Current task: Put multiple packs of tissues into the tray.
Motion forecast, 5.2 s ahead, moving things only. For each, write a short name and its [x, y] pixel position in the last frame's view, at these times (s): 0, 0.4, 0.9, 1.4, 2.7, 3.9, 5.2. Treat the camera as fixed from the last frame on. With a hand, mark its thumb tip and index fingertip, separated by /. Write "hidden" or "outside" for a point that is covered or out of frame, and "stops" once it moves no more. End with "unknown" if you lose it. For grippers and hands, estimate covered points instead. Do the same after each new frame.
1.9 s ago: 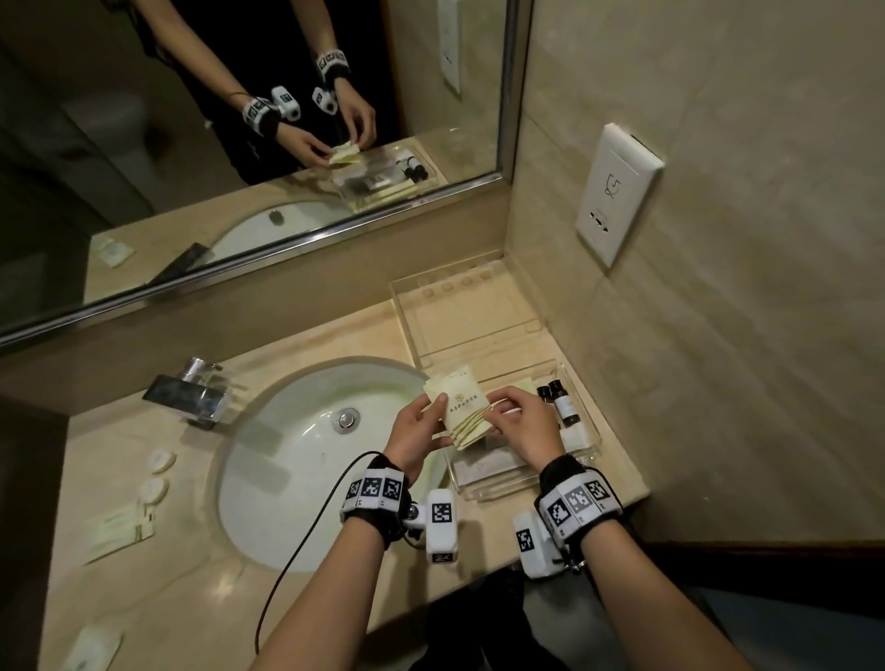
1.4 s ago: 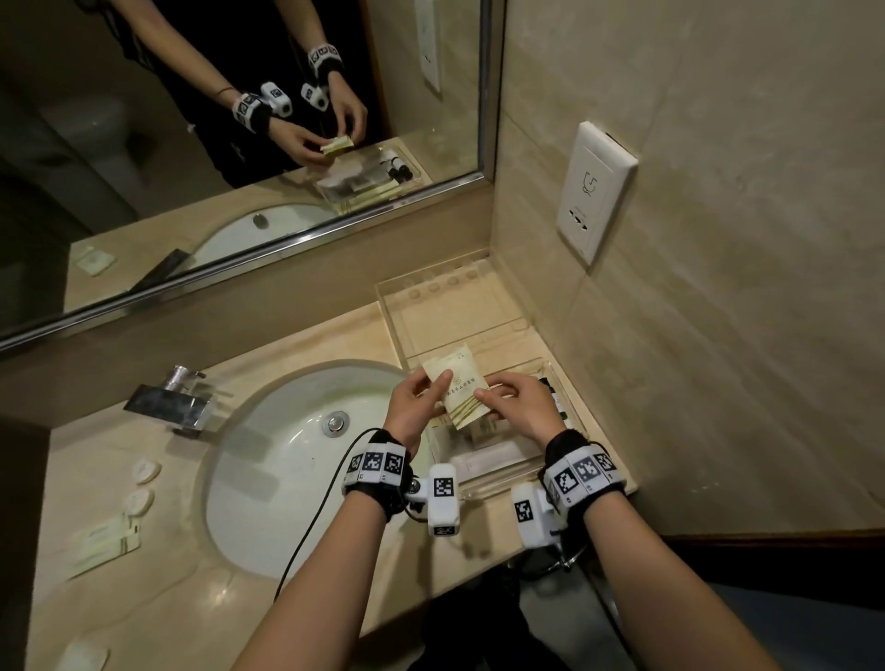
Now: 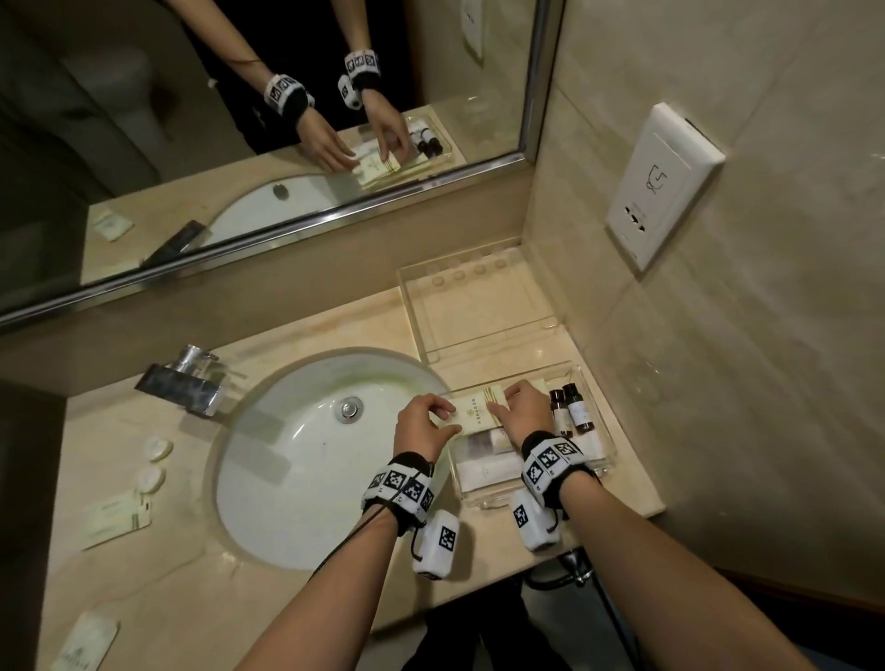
pale yellow tissue pack: [86, 643] [86, 643] [86, 643] [86, 643] [88, 638] [250, 439] [317, 428]
pale yellow tissue pack: [115, 517] [115, 517] [115, 517] [115, 517] [107, 546] [303, 413] [325, 428]
left hand: [461, 430]/[455, 413] [477, 436]/[469, 415] [470, 426]/[464, 409] [305, 472]/[302, 471] [85, 662]/[53, 645] [235, 445]/[239, 434] [305, 435]/[316, 411]
right hand: [487, 404]/[505, 398] [495, 427]/[507, 398] [500, 405]/[510, 390] [352, 426]/[354, 423] [120, 559]/[106, 528] [296, 399]/[306, 397] [322, 404]/[343, 384]

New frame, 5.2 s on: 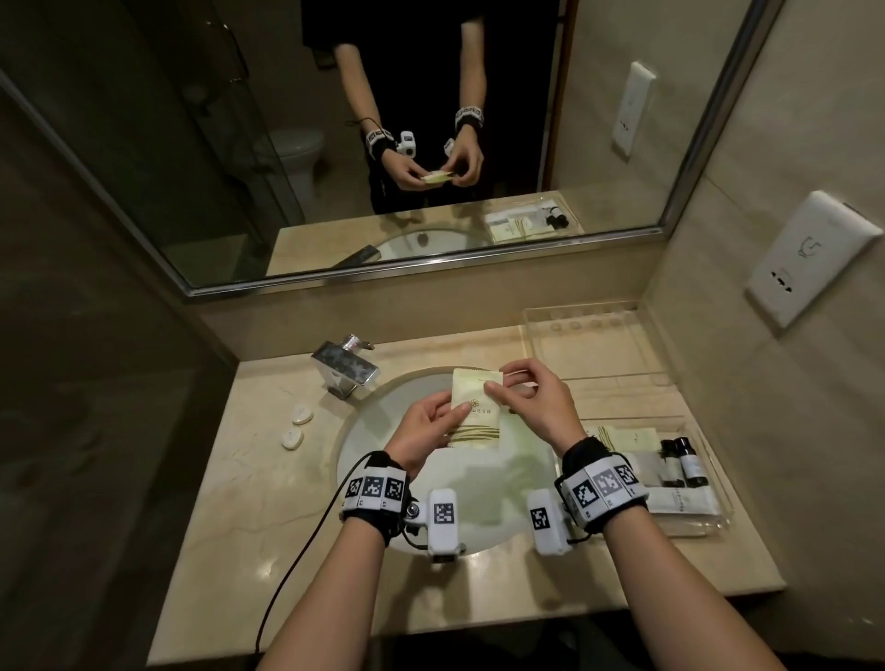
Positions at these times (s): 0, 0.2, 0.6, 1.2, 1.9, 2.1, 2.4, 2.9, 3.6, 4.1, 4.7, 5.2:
pale yellow tissue pack: [476, 405] [518, 407] [636, 429] [669, 440] [676, 426] [679, 427] [685, 430] [685, 428] [682, 431] [679, 429] [652, 437] [646, 437]
pale yellow tissue pack: [478, 408] [519, 410] [639, 431] [674, 441] [682, 425] [686, 426] [692, 426] [693, 425] [690, 427] [690, 424] [661, 432] [656, 432]
left hand: [471, 405]/[476, 392] [512, 404]/[514, 394] [599, 438]/[588, 426] [636, 461]/[615, 447] [634, 440]/[620, 426] [648, 451]/[643, 426] [655, 457]/[661, 434] [653, 454]/[661, 436] [644, 455]/[670, 433] [657, 461]/[662, 429] [602, 462]/[600, 433] [598, 462]/[599, 436]
right hand: [487, 384]/[501, 375] [532, 384]/[532, 384] [654, 430]/[653, 430] [689, 445]/[682, 443] [691, 455]/[693, 452] [688, 448]/[692, 447] [693, 453]/[699, 452] [687, 452]/[697, 452] [676, 472]/[690, 464] [685, 463]/[699, 450] [647, 454]/[656, 428] [664, 454]/[650, 442]

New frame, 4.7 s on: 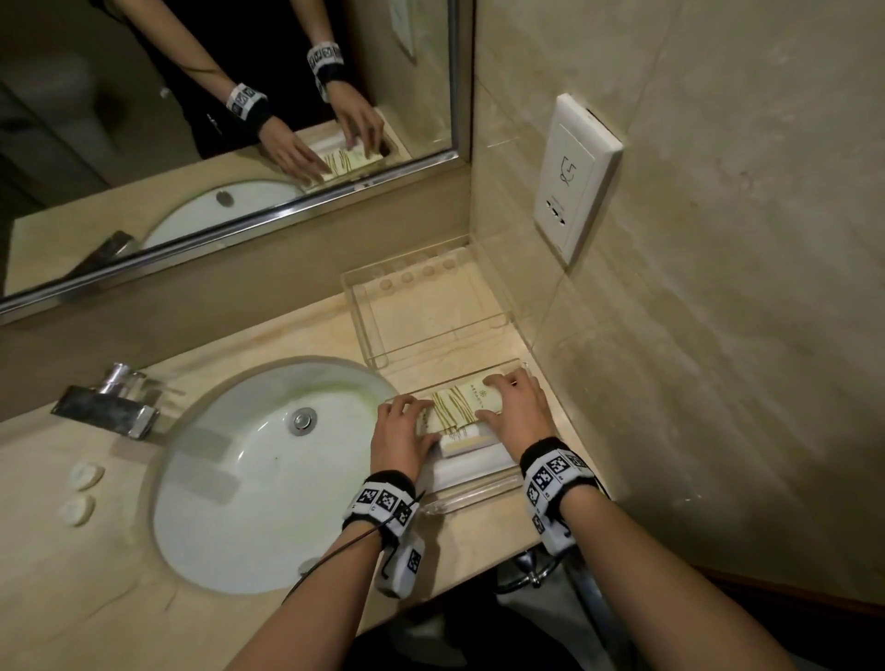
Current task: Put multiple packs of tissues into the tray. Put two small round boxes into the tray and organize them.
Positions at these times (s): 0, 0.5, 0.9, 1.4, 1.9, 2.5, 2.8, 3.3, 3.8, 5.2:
pale yellow tissue pack: [473, 401] [466, 403] [469, 400] [423, 467] [440, 459] stops
pale yellow tissue pack: [473, 401] [466, 403] [469, 401] [422, 468] [438, 461] [442, 455] [442, 457] [439, 460] hidden hidden
small round white box: [84, 476] [84, 476] [84, 476] [84, 476] [84, 476] [84, 476] [84, 476] [84, 476] [84, 476] [114, 490]
small round white box: [76, 509] [76, 509] [76, 509] [76, 509] [76, 509] [76, 509] [76, 509] [76, 509] [76, 509] [99, 515]
left hand: [436, 434]/[431, 404] [431, 437]/[431, 407] [432, 439]/[430, 408] [411, 435]/[418, 418] [431, 505]/[423, 446] [435, 461]/[423, 421] [430, 461]/[420, 438] [427, 467]/[417, 425] [349, 451]/[343, 436] [102, 525]/[90, 504]
right hand: [479, 413]/[487, 382] [494, 409]/[479, 401] [487, 408]/[481, 398] [440, 480]/[431, 468] [446, 454]/[464, 428] [463, 442]/[470, 428] [447, 449]/[459, 418] [449, 454]/[443, 419] [367, 424]/[368, 415] [118, 505]/[102, 483]

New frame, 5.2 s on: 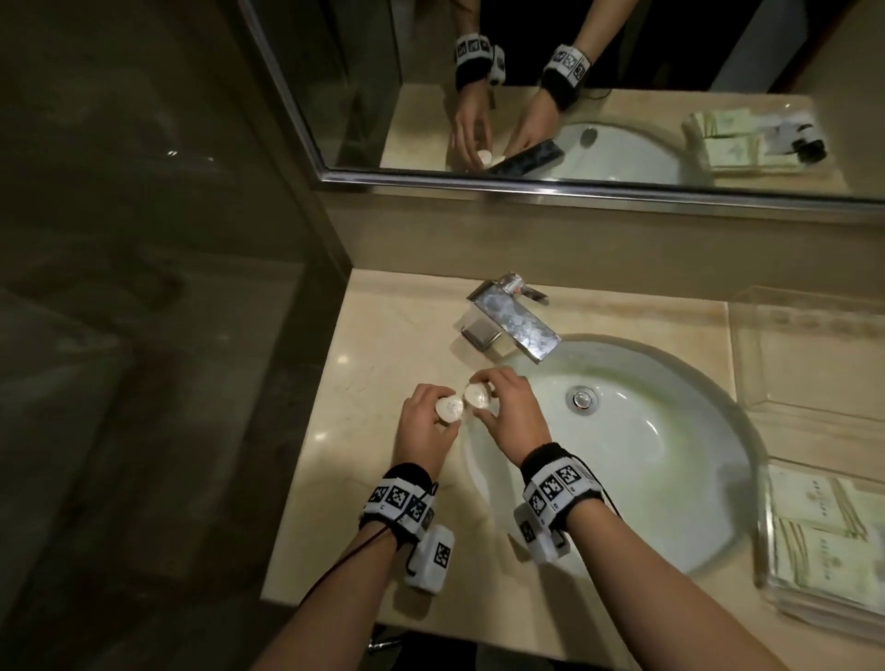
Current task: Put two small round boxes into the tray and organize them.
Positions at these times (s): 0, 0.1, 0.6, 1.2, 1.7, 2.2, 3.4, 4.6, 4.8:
small round white box: [477, 396] [513, 405] [853, 496] outside outside outside outside outside outside
small round white box: [448, 408] [479, 410] [800, 476] outside outside outside outside outside outside
left hand: [456, 421]/[456, 398] [485, 425]/[487, 401] [795, 496]/[805, 467] outside outside outside outside outside outside
right hand: [474, 411]/[471, 385] [508, 423]/[506, 393] [823, 509]/[844, 479] outside outside outside outside outside outside

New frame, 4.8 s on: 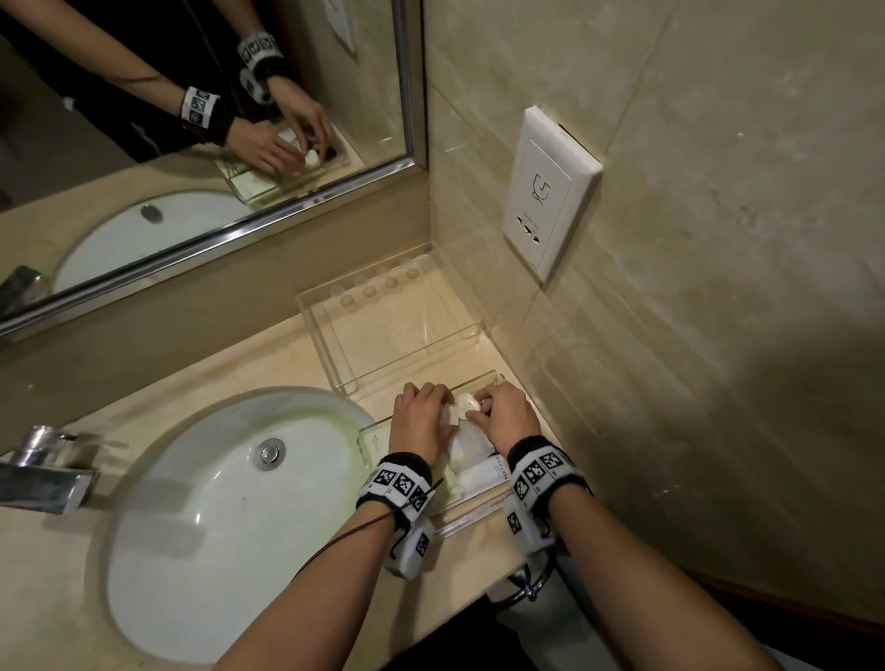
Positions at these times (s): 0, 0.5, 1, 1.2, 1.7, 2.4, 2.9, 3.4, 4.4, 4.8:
pale yellow tissue pack: [378, 441] [378, 441] [378, 441] [378, 441] [378, 441] [403, 448] [389, 446] stops
left hand: [458, 426]/[451, 405] [451, 429]/[445, 409] [402, 471]/[396, 454] [415, 511]/[402, 471] [426, 521]/[407, 473] [405, 468]/[409, 437] [448, 434]/[445, 408] [454, 420]/[456, 400] [506, 446]/[485, 399] [509, 447]/[487, 400]
right hand: [467, 412]/[475, 399] [465, 416]/[474, 400] [461, 453]/[466, 441] [438, 479]/[444, 460] [439, 489]/[438, 461] [432, 444]/[433, 441] [466, 429]/[463, 399] [496, 420]/[497, 399] [514, 423]/[505, 389] [507, 421]/[491, 389]

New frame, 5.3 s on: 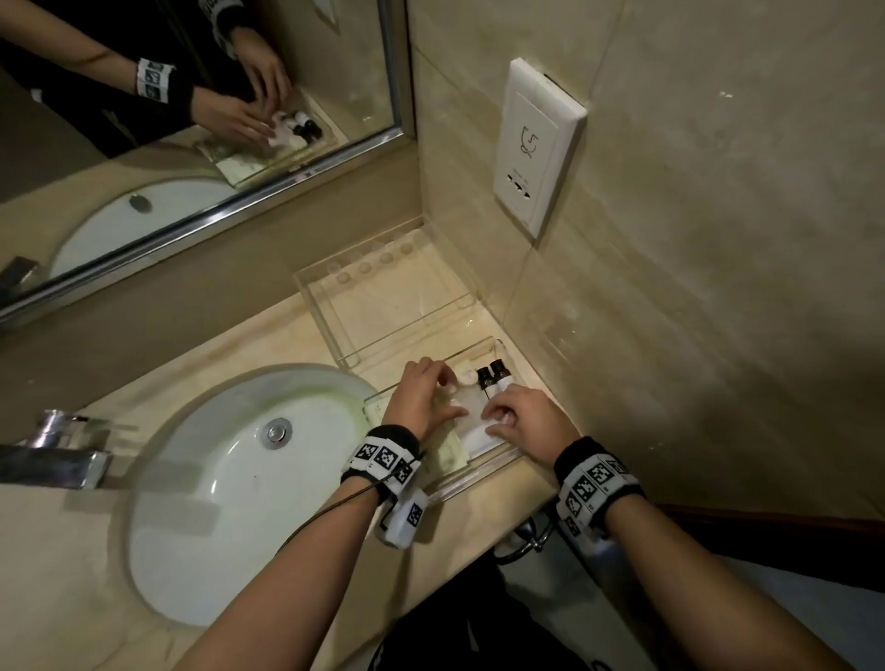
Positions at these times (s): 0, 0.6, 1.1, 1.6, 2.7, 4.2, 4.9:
pale yellow tissue pack: [445, 455] [442, 465] [450, 478] [336, 346] stops
clear plastic tray: [456, 421] [456, 421] [456, 421] [458, 420] [457, 418] [434, 363] [418, 342]
left hand: [470, 412]/[453, 383] [445, 461]/[427, 428] [442, 462]/[425, 435] [392, 458]/[373, 453] [391, 452]/[383, 445] [351, 380]/[377, 386] [356, 378]/[363, 386]
right hand: [490, 430]/[487, 418] [453, 446]/[458, 429] [453, 447]/[462, 437] [511, 441]/[527, 460] [519, 436]/[519, 430] [492, 374]/[497, 369] [476, 350]/[478, 353]

